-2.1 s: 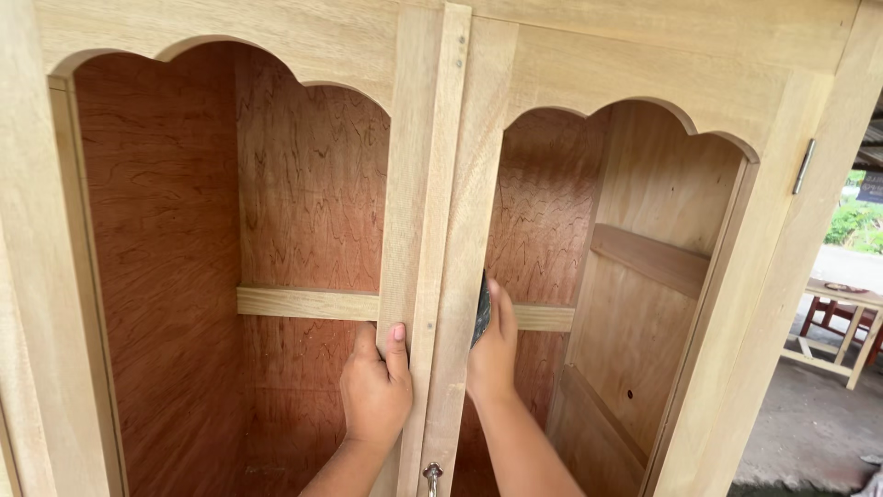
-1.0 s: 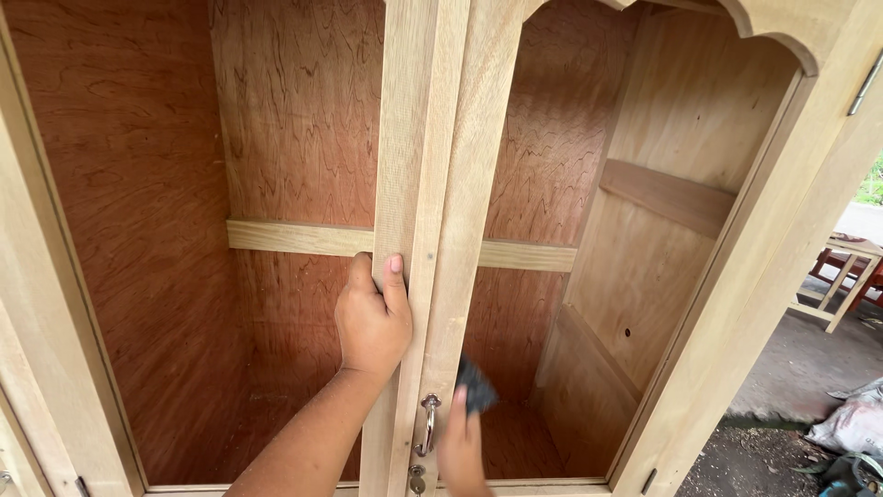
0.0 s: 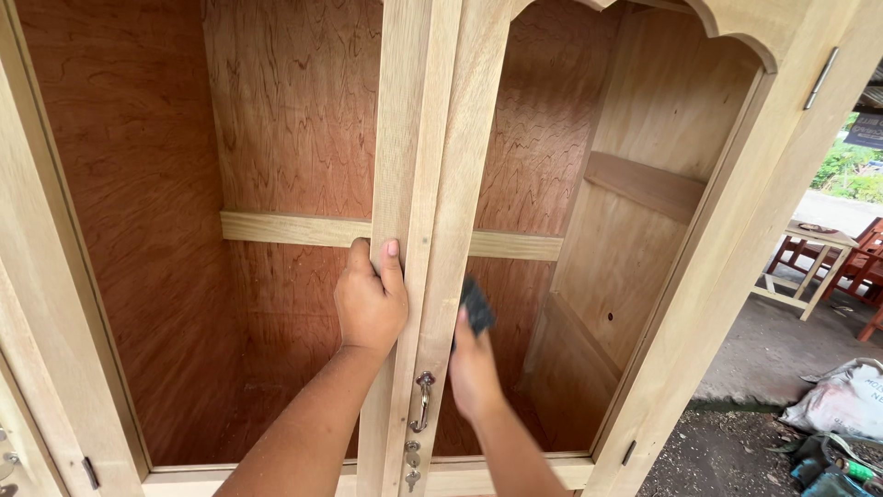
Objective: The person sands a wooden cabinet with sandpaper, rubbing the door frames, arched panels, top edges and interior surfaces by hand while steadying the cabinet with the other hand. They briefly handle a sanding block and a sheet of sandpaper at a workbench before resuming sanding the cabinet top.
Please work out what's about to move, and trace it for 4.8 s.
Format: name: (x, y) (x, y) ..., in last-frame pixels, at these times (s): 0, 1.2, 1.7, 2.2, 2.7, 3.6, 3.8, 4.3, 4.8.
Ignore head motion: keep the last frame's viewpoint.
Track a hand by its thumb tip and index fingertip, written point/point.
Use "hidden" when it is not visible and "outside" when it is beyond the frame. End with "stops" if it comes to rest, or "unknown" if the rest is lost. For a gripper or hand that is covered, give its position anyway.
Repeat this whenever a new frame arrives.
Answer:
sandpaper sheet, black with yellow backing: (476, 306) (480, 118) (479, 120) (472, 190) (456, 299) (442, 390) (481, 203) (452, 411) (500, 450)
left hand: (392, 243)/(381, 259) (397, 256)/(388, 264) (393, 252)/(382, 262) (395, 251)/(383, 263) (393, 255)/(382, 261) (388, 254)/(384, 260) (386, 250)/(380, 263) (385, 238)/(375, 259) (375, 235)/(369, 251)
right hand: (463, 315)/(444, 308) (467, 130)/(473, 91) (468, 122)/(480, 74) (460, 185)/(474, 143) (444, 285)/(454, 249) (427, 382)/(432, 350) (463, 201)/(503, 161) (439, 402)/(445, 373) (496, 467)/(482, 460)

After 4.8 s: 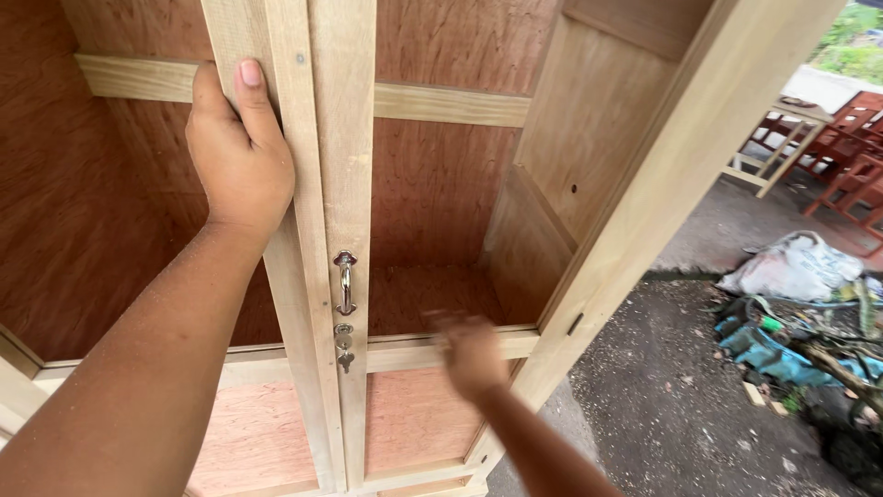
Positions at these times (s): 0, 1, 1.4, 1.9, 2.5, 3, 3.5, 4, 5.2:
sandpaper sheet, black with yellow backing: (444, 324) (443, 330) (438, 334) (433, 339) (426, 346) (469, 330) (452, 327) hidden outside
left hand: (250, 67)/(253, 95) (407, 332)/(413, 303) (385, 356)/(391, 313) (391, 372)/(424, 323) (409, 358)/(413, 332) (493, 348)/(494, 336) (484, 346)/(484, 344) (469, 341)/(467, 325) outside
right hand: (439, 340)/(427, 334) (447, 339)/(438, 340) (389, 359)/(387, 346) (403, 373)/(407, 343) (481, 373)/(483, 333) (511, 327)/(506, 287) (485, 310)/(480, 281) (457, 308)/(458, 288) outside

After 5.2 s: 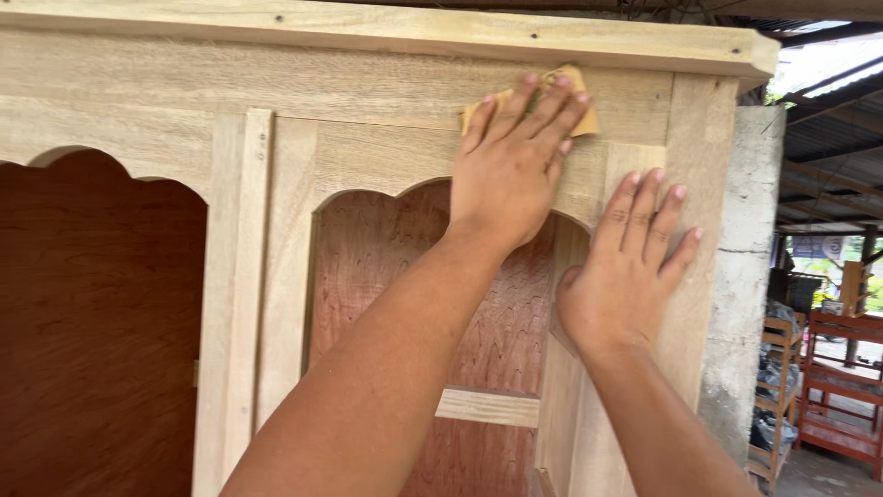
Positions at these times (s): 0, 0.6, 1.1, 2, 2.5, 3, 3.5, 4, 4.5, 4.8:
sandpaper sheet, black with yellow backing: (531, 108) (522, 120) (541, 81) (601, 74) (629, 80) (528, 194) (526, 185) (534, 193) (540, 183) (652, 108)
left hand: (560, 152)/(573, 106) (547, 161)/(568, 125) (565, 105)/(539, 112) (629, 95)/(600, 115) (611, 132)/(620, 93) (547, 225)/(575, 188) (579, 218)/(604, 180) (574, 225)/(601, 192) (575, 225)/(610, 190) (708, 149)/(736, 114)
right hand: (583, 273)/(639, 177) (580, 270)/(636, 178) (577, 275)/(644, 184) (580, 285)/(660, 205) (576, 284)/(659, 202) (582, 276)/(655, 197) (579, 279)/(653, 202) (578, 270)/(653, 196) (568, 278)/(656, 206) (563, 255)/(670, 200)

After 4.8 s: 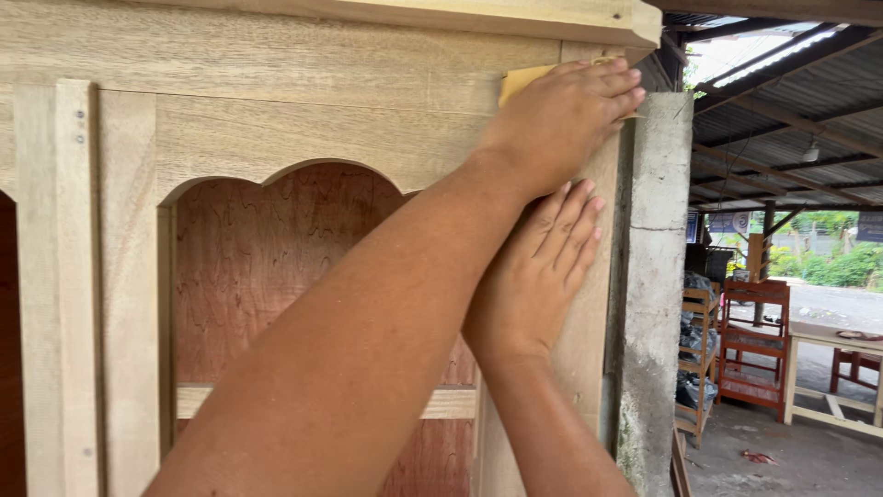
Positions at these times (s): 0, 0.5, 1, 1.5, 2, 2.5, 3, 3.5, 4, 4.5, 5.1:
sandpaper sheet, black with yellow backing: (559, 86) (280, 103) (171, 66) (389, 135) (435, 125) (520, 114) (462, 81) (226, 39) (552, 58) (247, 52) (226, 80)
left hand: (612, 127)/(636, 92) (333, 109)/(335, 73) (234, 76)/(255, 59) (388, 173)/(423, 133) (416, 171)/(456, 137) (501, 113)/(513, 95) (518, 127)/(541, 95) (277, 74)/(299, 48) (562, 99)/(601, 65) (282, 91)/(322, 50) (251, 105)/(266, 69)
right hand: (476, 242)/(572, 180) (491, 269)/(565, 181) (491, 269)/(570, 179) (494, 266)/(572, 177) (492, 260)/(572, 174) (492, 265)/(567, 176) (494, 274)/(564, 186) (495, 273)/(573, 182) (515, 247)/(553, 156) (514, 254)/(553, 157) (509, 256)/(556, 161)

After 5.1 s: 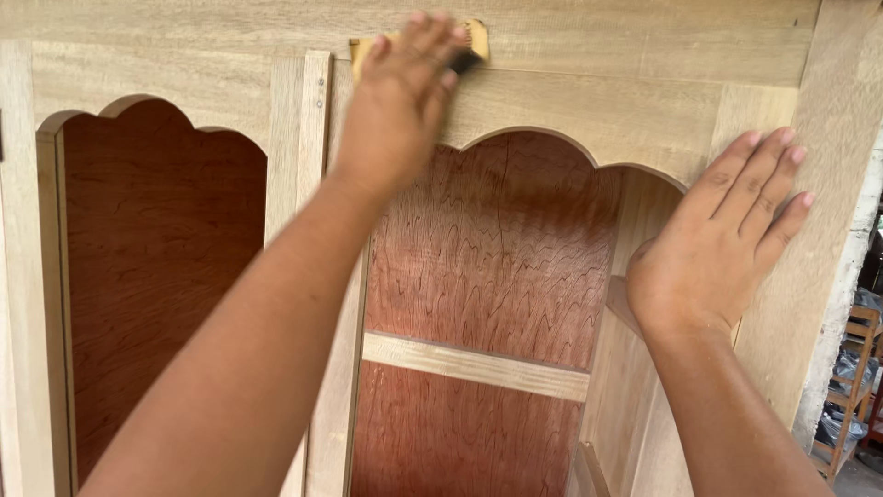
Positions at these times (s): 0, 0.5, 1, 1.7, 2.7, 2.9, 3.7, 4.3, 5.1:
sandpaper sheet, black with yellow backing: (421, 51) (472, 243) (541, 272) (576, 146) (673, 125) (660, 120) (475, 151) (510, 160) (461, 275)
left hand: (439, 75)/(456, 39) (454, 250)/(453, 263) (441, 212)/(435, 174) (451, 176)/(462, 90) (457, 202)/(464, 98) (461, 196)/(463, 92) (394, 244)/(368, 148) (395, 243)/(385, 154) (370, 246)/(375, 162)
right hand: (673, 241)/(759, 137) (541, 276)/(627, 208) (553, 270)/(547, 256) (578, 139)/(553, 133) (641, 96)/(622, 94) (642, 99)/(620, 97) (426, 132)/(470, 77) (516, 140)/(515, 149) (450, 271)/(456, 258)

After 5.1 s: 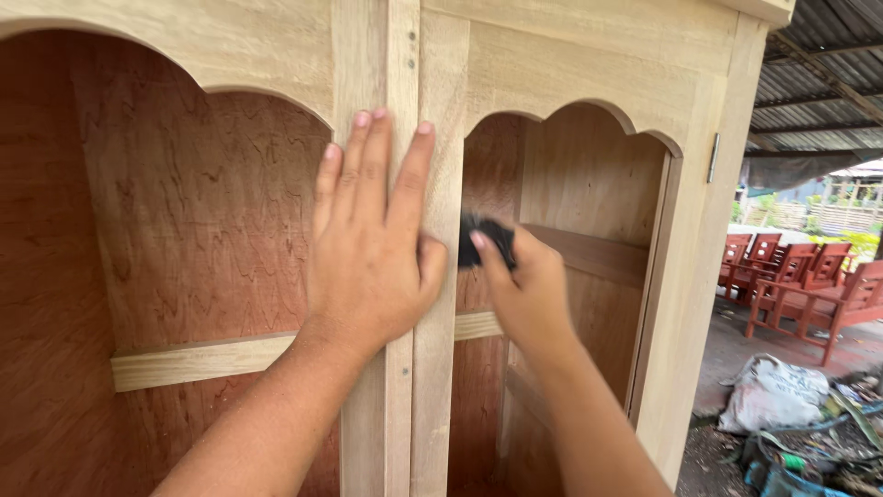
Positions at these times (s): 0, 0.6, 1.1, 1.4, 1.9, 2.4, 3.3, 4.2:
sandpaper sheet, black with yellow backing: (486, 242) (428, 82) (485, 83) (559, 95) (575, 97) (586, 90) (603, 106) (501, 89)
left hand: (424, 227)/(429, 133) (442, 95)/(457, 71) (555, 79)/(551, 30) (593, 124)/(630, 87) (573, 130)/(641, 111) (589, 141)/(638, 137) (612, 149)/(649, 144) (507, 149)/(533, 130)
right hand: (476, 240)/(474, 226) (587, 202)/(602, 188) (605, 234)/(668, 156) (603, 248)/(666, 169) (604, 247)/(665, 167) (609, 248)/(669, 168) stops

